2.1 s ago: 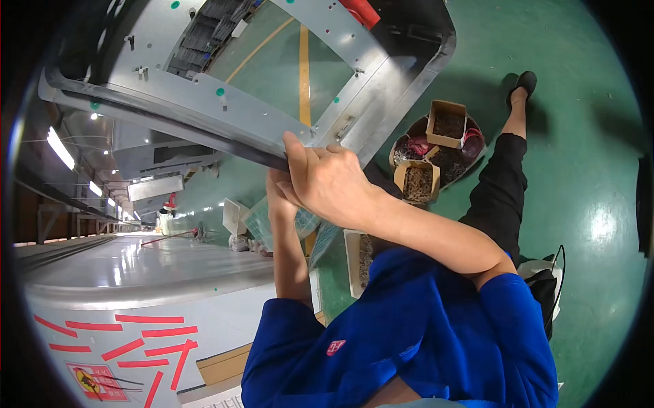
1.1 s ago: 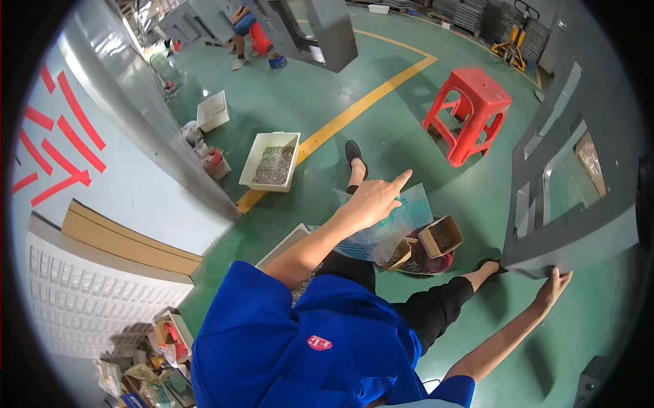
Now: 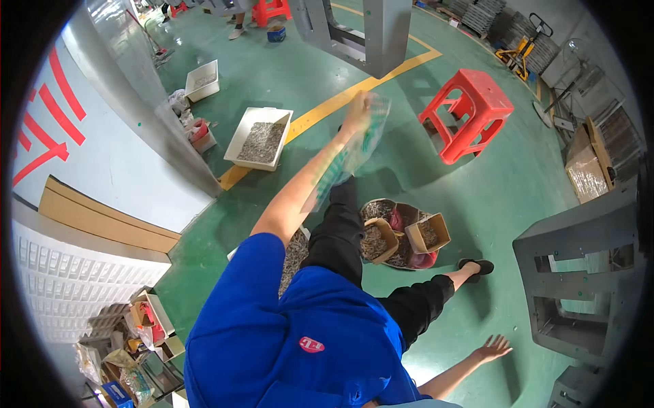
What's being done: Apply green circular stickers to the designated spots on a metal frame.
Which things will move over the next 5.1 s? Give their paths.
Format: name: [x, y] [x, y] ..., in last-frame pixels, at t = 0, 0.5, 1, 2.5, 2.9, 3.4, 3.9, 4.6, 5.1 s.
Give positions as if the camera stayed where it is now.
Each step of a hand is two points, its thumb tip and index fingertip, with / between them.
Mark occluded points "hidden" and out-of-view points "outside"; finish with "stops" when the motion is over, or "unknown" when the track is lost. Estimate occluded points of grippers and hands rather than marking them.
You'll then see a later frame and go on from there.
grey metal frame: [353, 31] [355, 24] [306, 27] [362, 45] [366, 46] [383, 24] [428, 33] [491, 43] [491, 43]
clear sheets of green stickers: [358, 143] [379, 98] [266, 113] [252, 74] [251, 80] [289, 75] [313, 138] [363, 165] [356, 241]
left hand: [382, 104]/[378, 99] [395, 54]/[368, 41] [302, 61]/[290, 47] [292, 25]/[290, 28] [292, 30]/[291, 27] [325, 31]/[313, 17] [386, 56]/[341, 29] [423, 136]/[401, 138] [390, 232]/[384, 236]
right hand: [511, 349]/[509, 342] [466, 317]/[462, 311] [436, 286]/[435, 282] [415, 285]/[417, 284] [410, 289]/[413, 290] stops

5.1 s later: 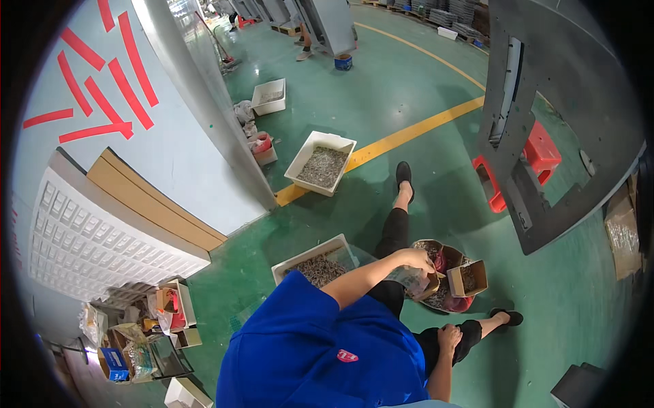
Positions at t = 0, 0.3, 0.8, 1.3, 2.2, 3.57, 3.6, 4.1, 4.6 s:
clear sheets of green stickers: [399, 275] [395, 285] [377, 290] [378, 292] [391, 268] [384, 271] [384, 272] [381, 283] [381, 283]
left hand: [432, 270]/[425, 274] [411, 278]/[406, 281] [405, 280]/[401, 280] [403, 281]/[400, 281] [398, 250]/[401, 239] [393, 248]/[392, 248] [395, 250]/[394, 250] [398, 260]/[393, 260] [399, 258]/[392, 258]
right hand: [442, 330]/[444, 330] [441, 330]/[444, 330] [448, 332]/[461, 328] [455, 330]/[458, 329] [452, 332]/[455, 333] [469, 344]/[470, 345] [471, 342]/[472, 344] [467, 338]/[466, 342] [465, 340]/[465, 343]

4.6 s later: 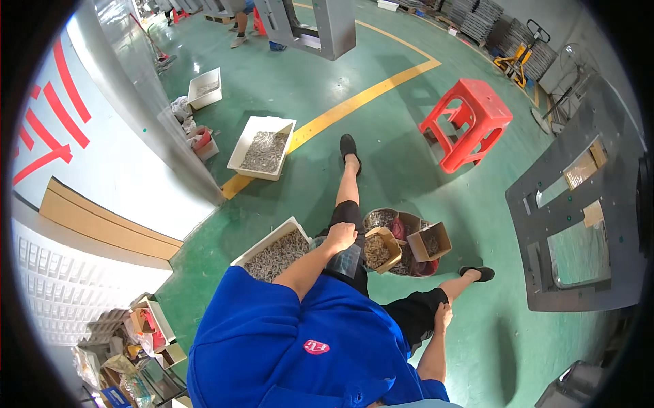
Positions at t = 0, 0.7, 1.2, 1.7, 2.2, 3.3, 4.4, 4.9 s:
grey metal frame: [312, 26] [312, 26] [312, 26] [312, 26] [312, 26] [315, 28] [311, 49] [357, 58]
clear sheets of green stickers: [343, 260] [345, 260] [351, 212] [360, 63] [372, 118] [303, 109] [297, 126] [353, 166]
left hand: [356, 232]/[349, 232] [356, 232]/[349, 232] [366, 185]/[364, 180] [402, 50]/[401, 50] [386, 94]/[384, 91] [335, 98]/[336, 96] [330, 111]/[332, 97] [386, 130]/[388, 113]

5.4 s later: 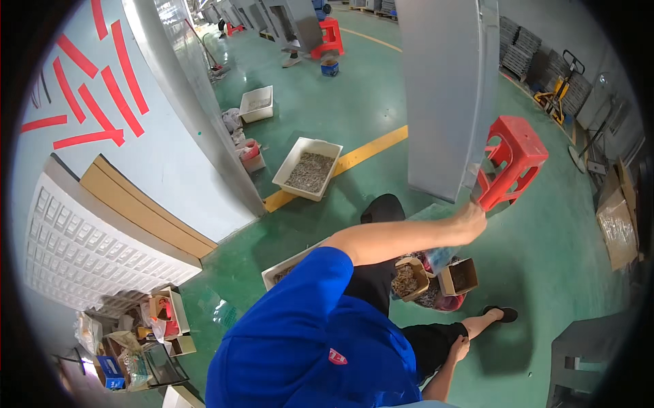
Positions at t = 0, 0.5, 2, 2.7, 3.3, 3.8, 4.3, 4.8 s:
grey metal frame: [450, 97] [492, 88] stops
clear sheets of green stickers: [437, 240] [399, 237] [396, 242] stops
left hand: [469, 229]/[468, 227] [401, 213]/[401, 213] [408, 212]/[406, 212] stops
right hand: [462, 335]/[460, 340] [464, 334]/[465, 338] [489, 316]/[498, 320] stops

